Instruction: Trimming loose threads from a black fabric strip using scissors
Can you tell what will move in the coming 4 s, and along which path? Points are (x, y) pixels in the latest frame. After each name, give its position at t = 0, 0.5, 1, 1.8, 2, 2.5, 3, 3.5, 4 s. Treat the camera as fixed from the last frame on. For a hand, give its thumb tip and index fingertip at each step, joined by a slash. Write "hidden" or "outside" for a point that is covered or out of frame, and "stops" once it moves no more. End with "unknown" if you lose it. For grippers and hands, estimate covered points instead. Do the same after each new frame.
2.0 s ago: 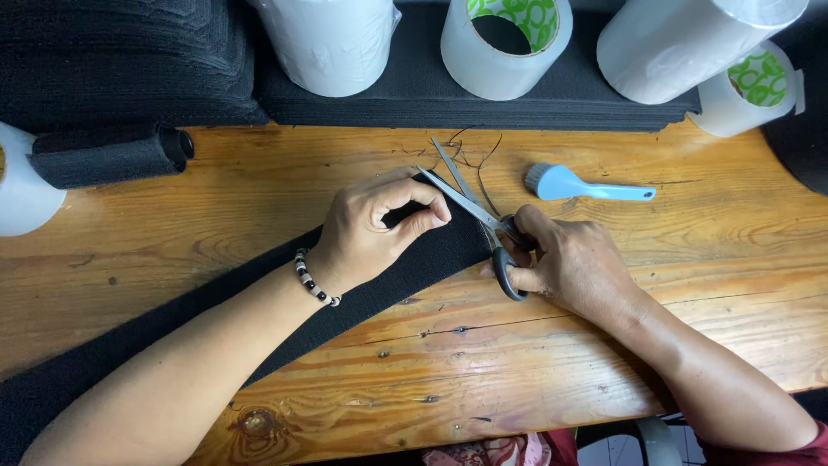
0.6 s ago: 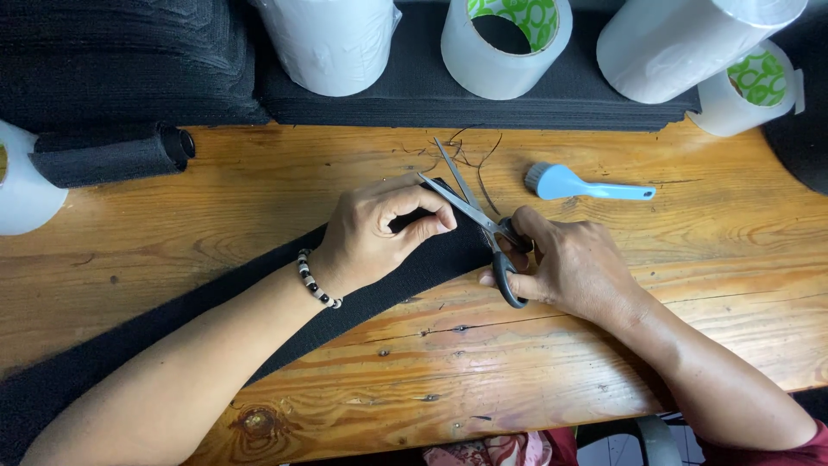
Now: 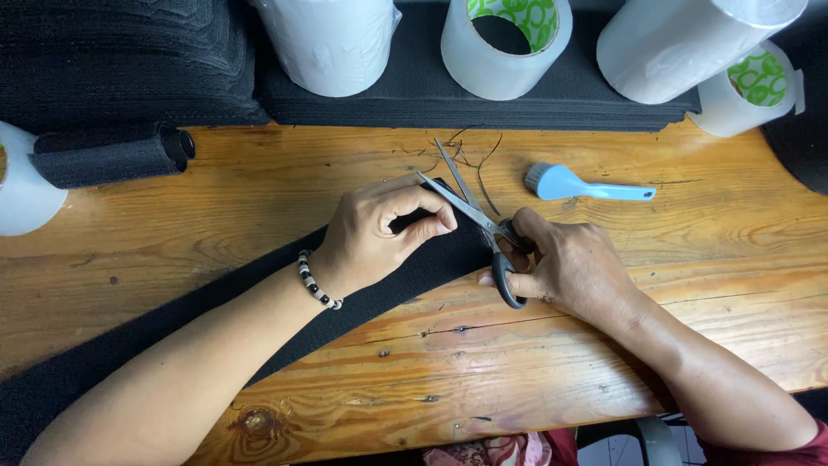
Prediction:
left hand: (451, 217)/(449, 223) (454, 219)/(452, 225) (456, 224)/(454, 227) (457, 225)/(455, 228) (457, 224)/(455, 230) (458, 226)/(454, 229) (459, 229)/(455, 233) (459, 227)/(456, 230) (462, 232)/(461, 236)

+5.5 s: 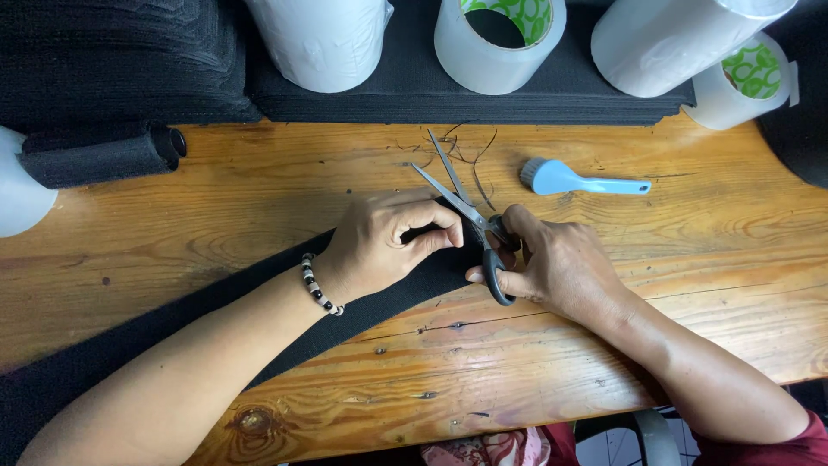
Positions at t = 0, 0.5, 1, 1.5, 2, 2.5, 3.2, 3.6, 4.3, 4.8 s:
black-handled scissors: (480, 221) (480, 219) (481, 220) (480, 219) (480, 218) (496, 203) (493, 216) (510, 183) (484, 196) (503, 174)
long black fabric strip: (310, 338) (311, 337) (310, 338) (311, 338) (311, 340) (313, 340) (316, 337) (316, 335) (317, 321) (316, 327)
left hand: (461, 232)/(458, 238) (459, 231)/(457, 237) (462, 231)/(460, 239) (460, 230)/(457, 238) (462, 233)/(459, 242) (462, 234)/(460, 240) (465, 229)/(467, 196) (452, 211)/(443, 204) (438, 196)/(429, 191) (433, 190)/(423, 186)
right hand: (478, 279)/(512, 247) (481, 273)/(515, 247) (474, 277)/(510, 248) (478, 272)/(512, 246) (481, 272)/(513, 245) (487, 250)/(511, 237) (488, 249)/(508, 248) (494, 230)/(507, 232) (476, 238)/(486, 236) (488, 222)/(495, 228)

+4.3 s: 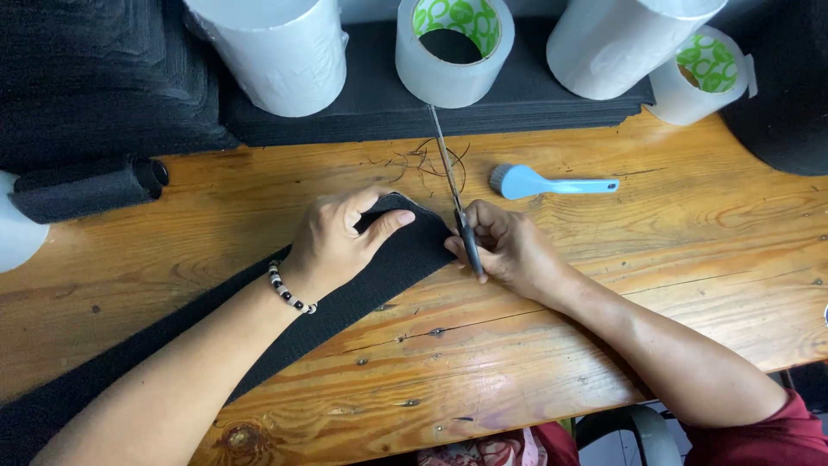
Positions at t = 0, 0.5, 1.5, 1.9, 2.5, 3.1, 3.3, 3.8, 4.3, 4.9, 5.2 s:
black-handled scissors: (457, 205) (469, 183) (454, 207) (452, 203) (467, 190) (457, 201) (448, 213) (435, 214) stops
long black fabric strip: (298, 337) (294, 341) (292, 334) (290, 334) (279, 337) (248, 336) (240, 337) (234, 339) (238, 327) stops
left hand: (405, 208)/(397, 204) (399, 202)/(391, 199) (409, 202)/(385, 212) (410, 221)/(391, 218) (389, 205)/(372, 203) (367, 183)/(348, 183) (363, 178)/(341, 181) (353, 173)/(331, 175) (351, 155)/(332, 158) stops
right hand: (452, 246)/(462, 243) (459, 229)/(467, 235) (449, 248)/(464, 245) (450, 247)/(462, 245) (445, 237)/(459, 241) (443, 246)/(446, 242) (440, 259)/(442, 247) (423, 262)/(422, 253) (428, 246)/(421, 248) (429, 248)/(419, 253) (427, 251)/(418, 255)

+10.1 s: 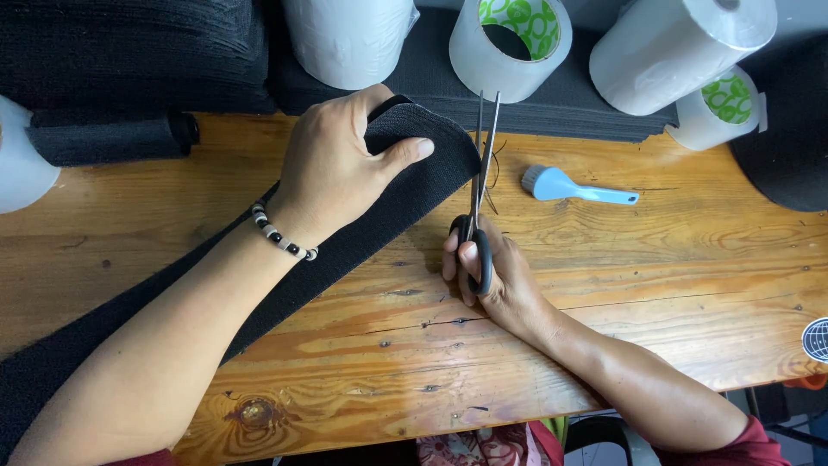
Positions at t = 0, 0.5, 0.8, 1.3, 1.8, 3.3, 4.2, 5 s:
black-handled scissors: (476, 206) (476, 206) (476, 204) (480, 199) (480, 198) (516, 174) (500, 191) (493, 200)
long black fabric strip: (290, 291) (290, 291) (288, 290) (284, 291) (284, 290) (319, 318) (323, 326) (339, 323)
left hand: (426, 143)/(393, 129) (427, 144)/(394, 127) (424, 141)/(386, 131) (426, 139)/(382, 129) (424, 139)/(378, 129) (471, 215)/(454, 205) (471, 210)/(456, 217) (474, 211)/(460, 214)
right hand: (466, 245)/(453, 250) (466, 245)/(455, 254) (464, 241)/(459, 258) (464, 241)/(472, 252) (468, 241)/(477, 252) (489, 223)/(497, 210) (493, 233)/(504, 223) (492, 234)/(504, 230)

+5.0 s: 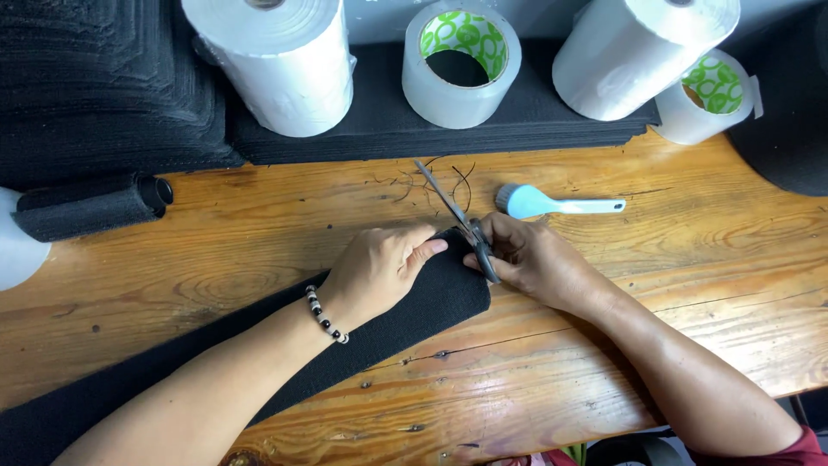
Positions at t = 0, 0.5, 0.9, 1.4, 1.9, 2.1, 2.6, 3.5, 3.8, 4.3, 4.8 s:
black-handled scissors: (466, 225) (473, 215) (500, 222) (507, 221) (498, 228) (499, 212) (484, 230) (480, 235) (484, 227) (489, 216) (488, 217)
left hand: (442, 243)/(431, 245) (442, 243)/(429, 247) (441, 245)/(430, 244) (443, 248)/(409, 261) (444, 249)/(413, 259) (442, 245)/(419, 255) (436, 245)/(422, 253) (445, 242)/(412, 259) (440, 234)/(400, 259) (426, 210)/(392, 247) (421, 208)/(414, 238)
right hand: (468, 260)/(481, 255) (467, 251)/(483, 250) (505, 275)/(523, 231) (524, 275)/(540, 244) (515, 263)/(521, 266) (496, 269)/(509, 256) (485, 286)/(493, 279) (483, 288)/(496, 282) (480, 281)/(496, 278) (470, 276)/(477, 273) (472, 279)/(475, 273)

